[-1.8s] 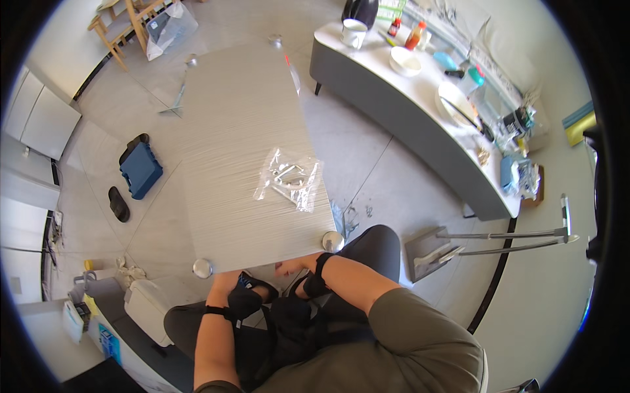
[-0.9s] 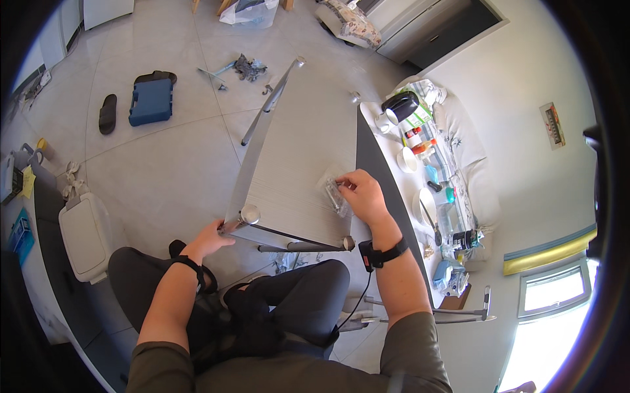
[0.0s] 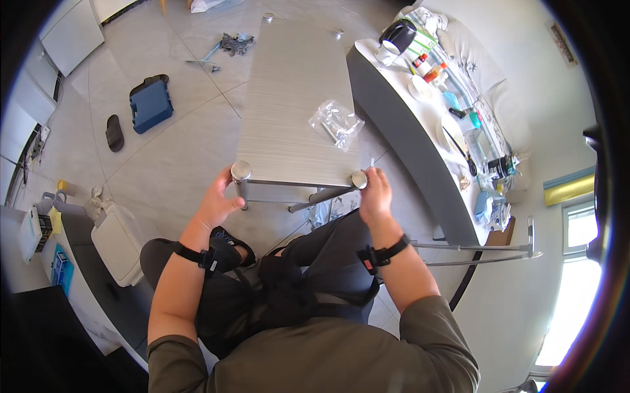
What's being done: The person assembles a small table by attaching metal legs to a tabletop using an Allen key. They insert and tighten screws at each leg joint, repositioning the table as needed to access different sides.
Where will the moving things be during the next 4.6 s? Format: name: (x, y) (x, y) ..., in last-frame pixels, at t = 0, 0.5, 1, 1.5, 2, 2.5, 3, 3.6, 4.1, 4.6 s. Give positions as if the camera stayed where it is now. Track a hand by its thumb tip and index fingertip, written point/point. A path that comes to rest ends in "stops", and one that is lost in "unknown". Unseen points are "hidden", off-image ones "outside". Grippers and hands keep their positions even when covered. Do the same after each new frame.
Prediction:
small grey wood-grain table with metal legs: (298, 108) (293, 101) (280, 98) (246, 94) (212, 104) (208, 114) (204, 127) stops
small silver screw: (372, 163) hidden hidden hidden hidden hidden hidden hidden hidden (343, 128)
left hand: (244, 201)/(239, 166) (216, 156)/(236, 161) (220, 160)/(232, 164) (211, 178)/(223, 180) (209, 201)/(224, 195) (244, 211)/(247, 195) (278, 212)/(266, 202) (278, 213)/(273, 212) (273, 214)/(270, 213) (222, 224)/(221, 220)
right hand: (374, 167)/(366, 167) (354, 169)/(349, 167) (350, 162)/(344, 159) (332, 144)/(325, 142) (315, 129)/(306, 127) (315, 117)/(308, 117) (309, 111)/(300, 110) (313, 109)/(300, 109) (314, 113)/(302, 108) (342, 131)/(338, 133)

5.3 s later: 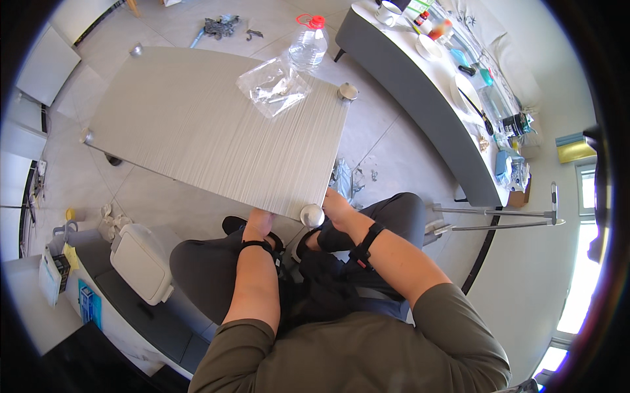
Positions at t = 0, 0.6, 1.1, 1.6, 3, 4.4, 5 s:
small grey wood-grain table with metal legs: (217, 128) (216, 141) (221, 123) (211, 119) (210, 124) (220, 118) (216, 120)
metal Allen key: hidden hidden (319, 165) (299, 208) (300, 207) hidden (305, 211)
left hand: (268, 200)/(271, 196) (271, 199)/(275, 195) (279, 195)/(281, 190) (275, 191)/(277, 189) (272, 195)/(276, 192) (279, 188)/(282, 183) (274, 191)/(279, 188)
right hand: (312, 194)/(311, 198) (309, 180)/(301, 180) (314, 174)/(313, 176) (302, 212)/(306, 212) (299, 209)/(304, 209) (301, 206)/(305, 205) (298, 212)/(300, 212)

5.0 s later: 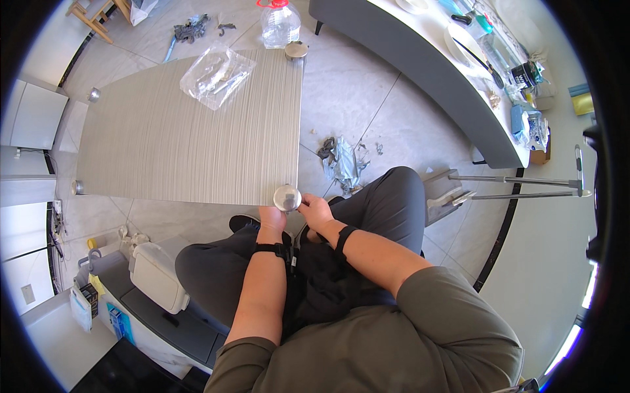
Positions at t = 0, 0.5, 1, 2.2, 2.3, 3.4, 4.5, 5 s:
left hand: (268, 188)/(273, 182) (273, 188)/(276, 183) (272, 186)/(275, 182) (277, 192)/(278, 187) (279, 192)/(279, 186) (272, 188)/(274, 181) (280, 193)/(278, 185) (277, 188)/(276, 181)
right hand: (295, 205)/(299, 204) (291, 203)/(294, 201) (303, 193)/(307, 195) (283, 211)/(286, 212) (283, 211)/(286, 211) (304, 191)/(306, 197) (293, 200)/(291, 212) (286, 213)/(300, 213)

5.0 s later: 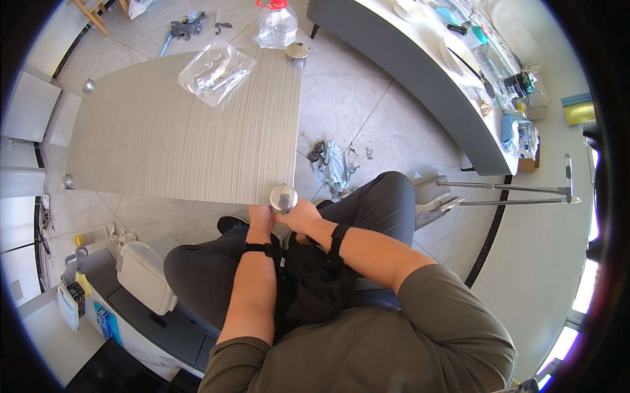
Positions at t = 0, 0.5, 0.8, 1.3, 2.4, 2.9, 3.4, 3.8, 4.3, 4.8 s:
right hand: (276, 215)/(290, 215) (284, 209)/(294, 206) (296, 192)/(297, 201) (292, 199)/(298, 197) (286, 198)/(280, 213) (272, 218)/(283, 220) (280, 213)/(290, 202) (285, 208)/(291, 205) (288, 201)/(293, 202) (290, 197)/(289, 206)

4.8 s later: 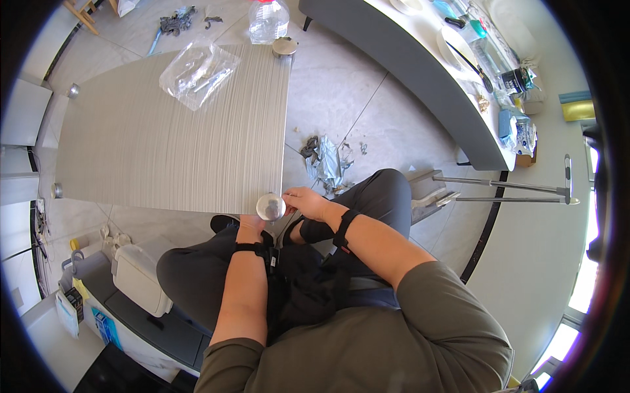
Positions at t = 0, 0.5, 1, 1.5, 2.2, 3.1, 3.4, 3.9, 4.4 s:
metal Allen key: hidden (283, 195) hidden hidden hidden hidden hidden hidden (268, 205)
left hand: (254, 193)/(259, 188) (249, 188)/(256, 186) (256, 190)/(258, 187) (255, 193)/(258, 187) (263, 194)/(262, 188) (266, 201)/(267, 196) (260, 196)/(259, 191) stops
right hand: (283, 196)/(281, 205) (282, 199)/(287, 193) (283, 203)/(287, 198) (280, 205)/(287, 201) (277, 205)/(285, 207) (277, 205)/(269, 210) (275, 201)/(270, 211) (269, 209)/(278, 200) (272, 209)/(278, 204)

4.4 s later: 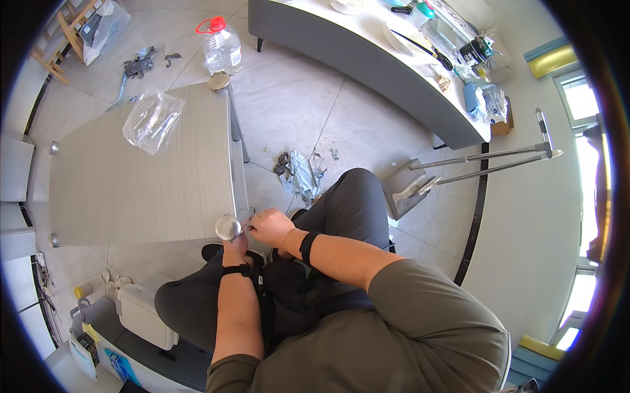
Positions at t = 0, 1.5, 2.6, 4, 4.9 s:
small grey wood-grain table with metal legs: (143, 172) (140, 181) (135, 168) (123, 178) (120, 175)
left hand: (240, 216)/(240, 218) (230, 219)/(236, 223) (138, 244)/(141, 237) (217, 241)/(193, 205) (220, 232)/(196, 196)
right hand: (252, 230)/(257, 224) (257, 212)/(256, 225) (316, 163)/(313, 167) (232, 169)/(235, 174) (238, 157)/(244, 171)

